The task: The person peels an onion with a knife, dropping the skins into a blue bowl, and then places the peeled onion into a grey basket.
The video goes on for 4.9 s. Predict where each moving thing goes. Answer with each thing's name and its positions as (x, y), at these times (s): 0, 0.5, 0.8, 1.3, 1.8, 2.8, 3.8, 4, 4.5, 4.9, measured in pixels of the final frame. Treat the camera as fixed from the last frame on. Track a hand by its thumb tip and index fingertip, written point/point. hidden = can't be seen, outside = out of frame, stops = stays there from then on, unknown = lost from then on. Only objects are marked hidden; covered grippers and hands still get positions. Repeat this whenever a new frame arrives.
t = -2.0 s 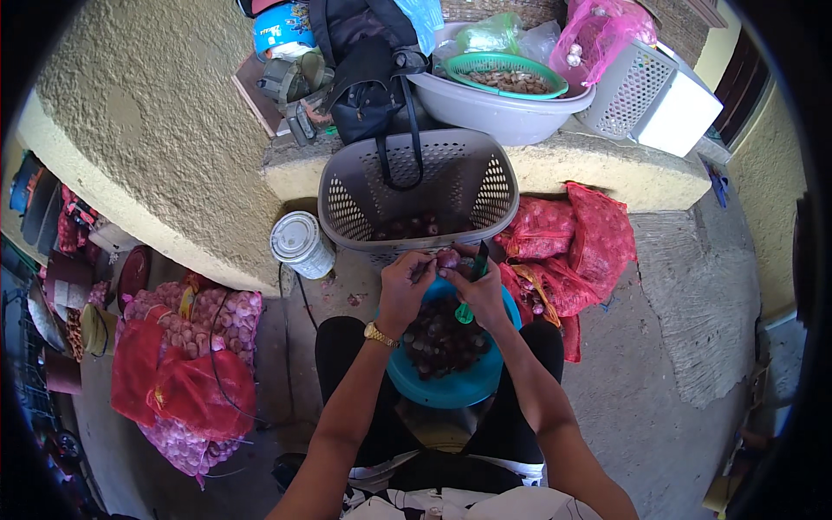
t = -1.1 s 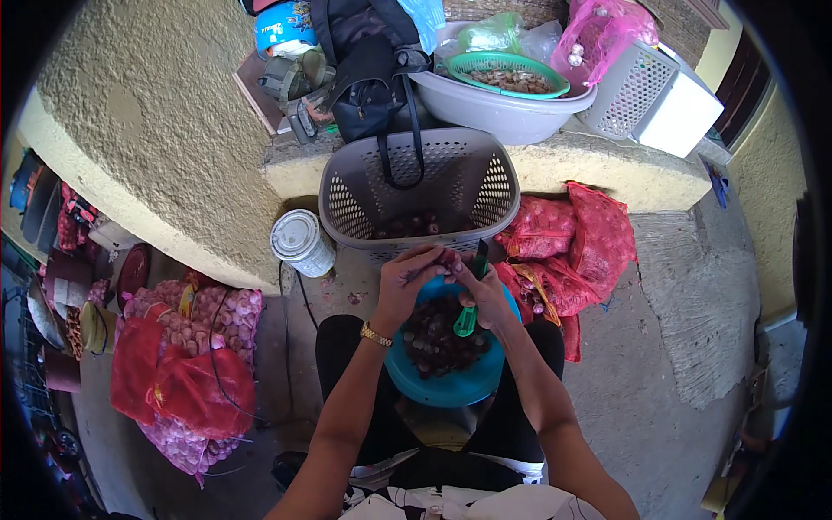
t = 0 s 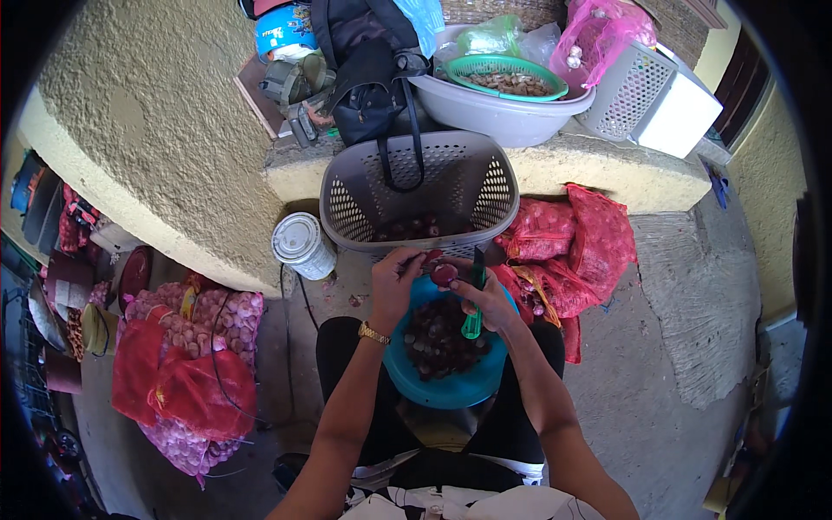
green-handled knife: (476, 294) (480, 290) (481, 289) (482, 289) (483, 287) (492, 289) (485, 300) (477, 293) (466, 281) (466, 280)
small red onion: (443, 274) (444, 269) (447, 267) (448, 263) (445, 270) (460, 263) (429, 264) (431, 262) (439, 267) (442, 265)
left hand: (420, 260)/(422, 252) (438, 271)/(440, 252) (441, 271)/(441, 251) (433, 267)/(434, 241) (431, 264)/(435, 256) (440, 304)/(447, 288) (413, 253)/(429, 249) (417, 254)/(432, 245) (429, 262)/(441, 249) (429, 262)/(442, 251)
right hand: (452, 284)/(445, 262) (454, 279)/(451, 254) (458, 271)/(453, 255) (460, 271)/(458, 255) (454, 281)/(457, 257) (471, 272)/(466, 251) (474, 263)/(465, 267) (459, 272)/(459, 271) (446, 283)/(464, 272) (446, 281)/(464, 272)

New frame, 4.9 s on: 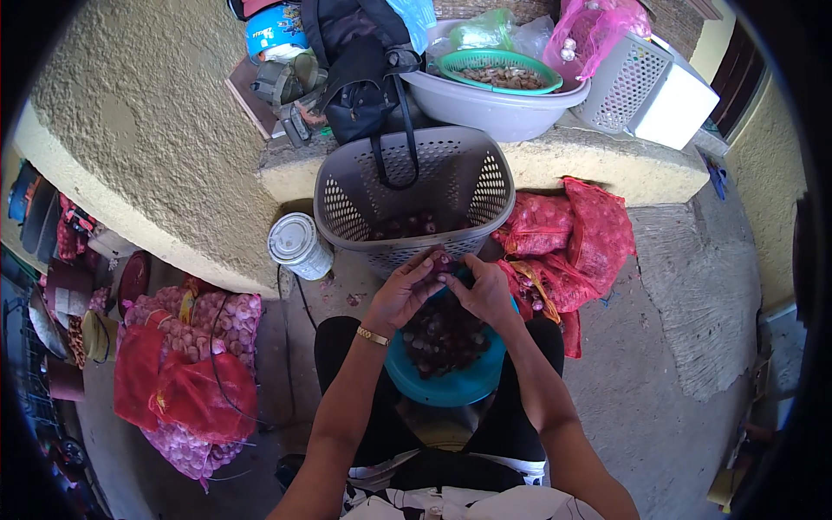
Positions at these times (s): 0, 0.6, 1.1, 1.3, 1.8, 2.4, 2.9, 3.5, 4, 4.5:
green-handled knife: (463, 277) (463, 278) (459, 287) (460, 288) (477, 289) (489, 287) (488, 287) (488, 287) (486, 289) (482, 294)
left hand: (425, 259)/(439, 248) (426, 259)/(440, 249) (420, 257)/(429, 244) (423, 258)/(430, 244) (435, 270)/(438, 245) (439, 275)/(444, 254) (436, 273)/(437, 261) (430, 265)/(434, 263) (432, 262)/(435, 262) (444, 277)/(443, 256)
right hand: (442, 279)/(461, 270) (445, 277)/(460, 269) (441, 292)/(456, 283) (446, 298)/(458, 285) (450, 276)/(450, 254) (459, 278)/(453, 253) (457, 282)/(456, 256) (458, 282)/(454, 252) (459, 276)/(455, 250) (466, 260)/(454, 260)

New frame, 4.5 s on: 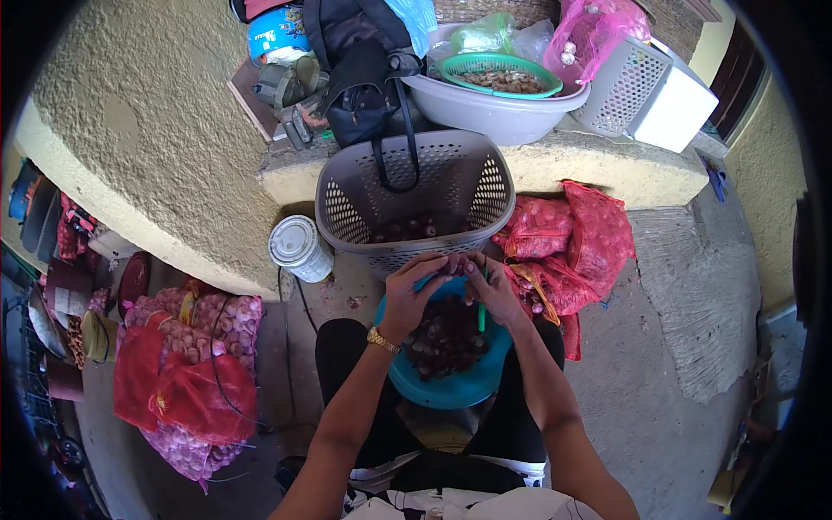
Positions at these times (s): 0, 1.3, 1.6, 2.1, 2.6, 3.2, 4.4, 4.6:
green-handled knife: (482, 296) (480, 306) (483, 302) (479, 304) (486, 299) (489, 299) (539, 260) (552, 308)
small red onion: (455, 265) (450, 267) (453, 263) (446, 265) (468, 255) (488, 254) hidden hidden
left hand: (445, 280)/(444, 258) (421, 260)/(421, 258) (414, 262)/(412, 255) (440, 280)/(439, 258) (437, 296)/(438, 285) (441, 307)/(444, 284) (454, 310)/(456, 291) (459, 310)/(462, 293)
right hand: (467, 263)/(455, 263) (461, 270)/(450, 258) (465, 268)/(455, 255) (462, 273)/(451, 258) (483, 256)/(466, 262) (506, 248)/(478, 255) (524, 229)/(525, 235) (533, 290)/(535, 294)

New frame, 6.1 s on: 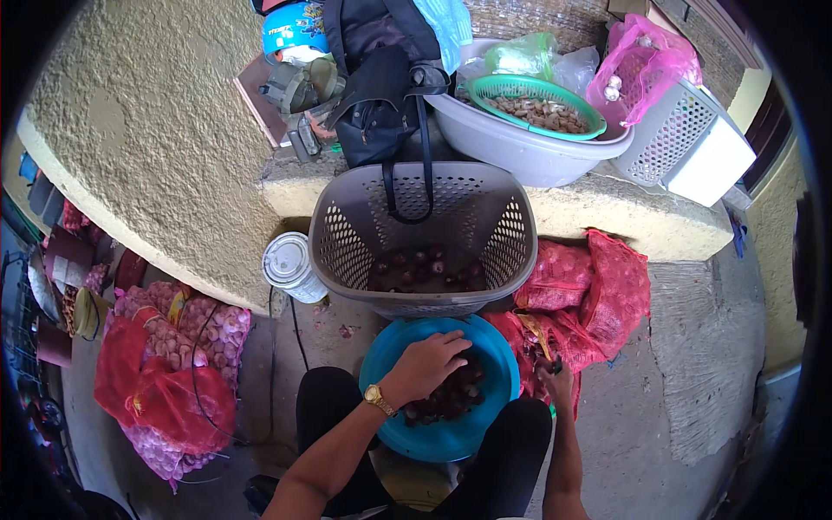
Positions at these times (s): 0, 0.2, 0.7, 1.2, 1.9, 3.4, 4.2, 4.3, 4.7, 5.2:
green-handled knife: (553, 380) (544, 372) (501, 366) (489, 374) (498, 371) (484, 367) (478, 368) (468, 359) (454, 342) (454, 343)
large red onion: hidden (520, 348) (464, 337) (458, 340) (460, 334) (440, 329) (404, 317) (404, 318) (424, 328) (430, 331)
left hand: (462, 364)/(467, 342) (471, 369)/(475, 328) (475, 367)/(468, 313) (445, 350)/(463, 320) (441, 376)/(439, 328) (441, 340)/(442, 308) (387, 296)/(415, 300) (387, 297)/(413, 302) (403, 301)/(435, 315) (410, 303)/(443, 318)
right hand: (536, 371)/(549, 368) (522, 354)/(527, 343) (461, 345)/(470, 326) (465, 340)/(461, 332) (466, 348)/(470, 325) (463, 338)/(461, 322) (472, 328)/(462, 335) (464, 330)/(457, 335) (424, 354)/(457, 334) (425, 355)/(458, 335)

